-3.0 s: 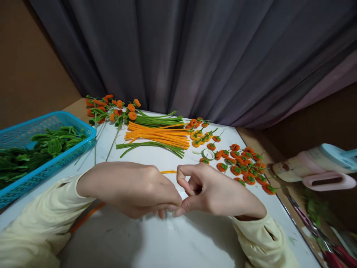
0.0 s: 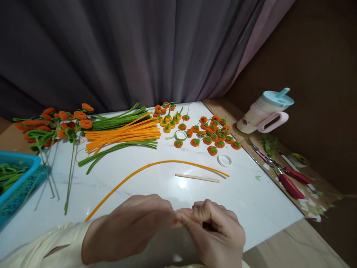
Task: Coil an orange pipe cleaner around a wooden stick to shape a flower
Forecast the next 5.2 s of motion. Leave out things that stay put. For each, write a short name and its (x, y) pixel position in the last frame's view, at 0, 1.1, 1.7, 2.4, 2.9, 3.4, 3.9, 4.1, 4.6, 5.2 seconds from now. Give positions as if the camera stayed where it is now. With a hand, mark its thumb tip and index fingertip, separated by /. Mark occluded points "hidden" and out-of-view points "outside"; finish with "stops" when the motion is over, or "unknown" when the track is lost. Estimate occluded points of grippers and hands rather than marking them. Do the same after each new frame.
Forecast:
left hand: (165, 221)/(177, 225) (165, 212)/(175, 190) (165, 223)/(173, 184) (161, 199)/(170, 191) (162, 210)/(175, 193) (160, 209)/(174, 193) (152, 205)/(161, 186) (134, 206)/(152, 201) (104, 216)/(123, 206) (106, 212)/(124, 202)
right hand: (178, 209)/(199, 237) (177, 194)/(182, 218) (176, 193)/(178, 214) (173, 194)/(181, 217) (175, 194)/(176, 216) (171, 195)/(172, 215) (162, 194)/(190, 222) (157, 194)/(173, 229) (131, 210)/(106, 218) (123, 205)/(105, 212)

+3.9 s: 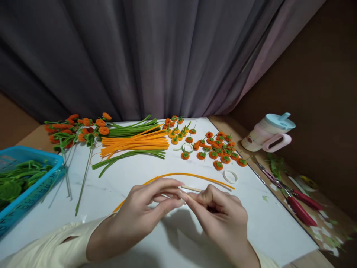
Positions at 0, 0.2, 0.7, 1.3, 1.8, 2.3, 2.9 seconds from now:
left hand: (180, 202)/(185, 189) (173, 197)/(184, 196) (160, 199)/(172, 194) (159, 197)/(166, 194) (160, 197)/(165, 197) (144, 210)/(152, 231) unknown
right hand: (187, 194)/(212, 218) (188, 191)/(203, 217) (178, 196)/(168, 197) (167, 195)/(163, 195) (168, 196)/(164, 199) (150, 228)/(162, 210) (151, 239)/(157, 217)

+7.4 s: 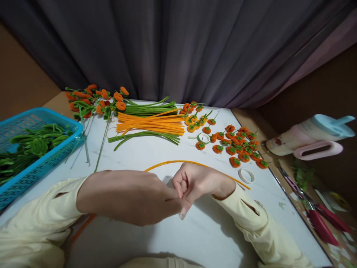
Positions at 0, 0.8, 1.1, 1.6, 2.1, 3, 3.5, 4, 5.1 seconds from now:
left hand: (164, 197)/(158, 215) (162, 200)/(154, 206) (163, 198)/(159, 206) (169, 192)/(158, 206) (164, 189)/(171, 206) (160, 198)/(167, 207) (170, 202)/(173, 210) (171, 217)/(166, 223) (171, 192)/(188, 212)
right hand: (183, 220)/(183, 204) (180, 212)/(185, 196) (179, 212)/(185, 197) (207, 199)/(213, 185) (189, 213)/(196, 197) (189, 212)/(191, 195) (196, 219)/(194, 199) (190, 232)/(195, 208) (197, 224)/(208, 208)

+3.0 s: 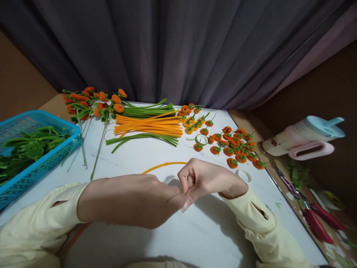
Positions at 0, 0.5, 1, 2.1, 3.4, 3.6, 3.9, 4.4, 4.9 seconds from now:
left hand: (158, 200)/(164, 210) (167, 204)/(170, 212) (168, 220)/(163, 226) (168, 194)/(185, 214) unknown
right hand: (185, 214)/(188, 197) (192, 221)/(191, 200) (187, 234)/(192, 209) (193, 226)/(204, 210) (188, 227)/(192, 203) (191, 222)/(193, 201) (193, 226)/(193, 203) (190, 214)/(194, 198) (194, 207)/(204, 196)

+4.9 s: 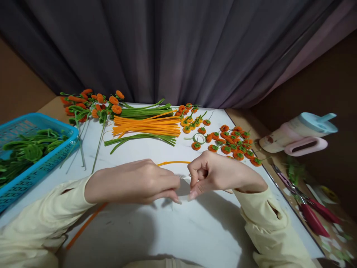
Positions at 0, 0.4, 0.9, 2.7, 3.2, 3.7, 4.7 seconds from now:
left hand: (175, 197)/(169, 196) (185, 210)/(189, 217) (189, 217)/(189, 221) unknown
right hand: (189, 202)/(199, 192) (189, 227)/(205, 202) (185, 223)/(199, 205) (180, 226)/(188, 206) (178, 225)/(185, 209) (175, 221)/(188, 204) (186, 202)/(209, 192)

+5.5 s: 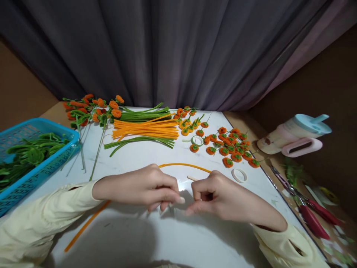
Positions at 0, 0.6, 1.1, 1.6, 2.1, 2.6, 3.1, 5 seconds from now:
left hand: (181, 200)/(173, 210) (160, 190)/(148, 197) (156, 172)/(142, 176) (197, 214)/(209, 205) (180, 221)/(196, 226) (180, 214)/(174, 226) (181, 225)/(215, 208) unknown
right hand: (186, 211)/(209, 209) (240, 188)/(238, 188) (252, 196)/(255, 204) (197, 200)/(212, 220) (186, 208)/(206, 226) (186, 213)/(211, 232) (191, 209)/(214, 238) (181, 219)/(208, 234)

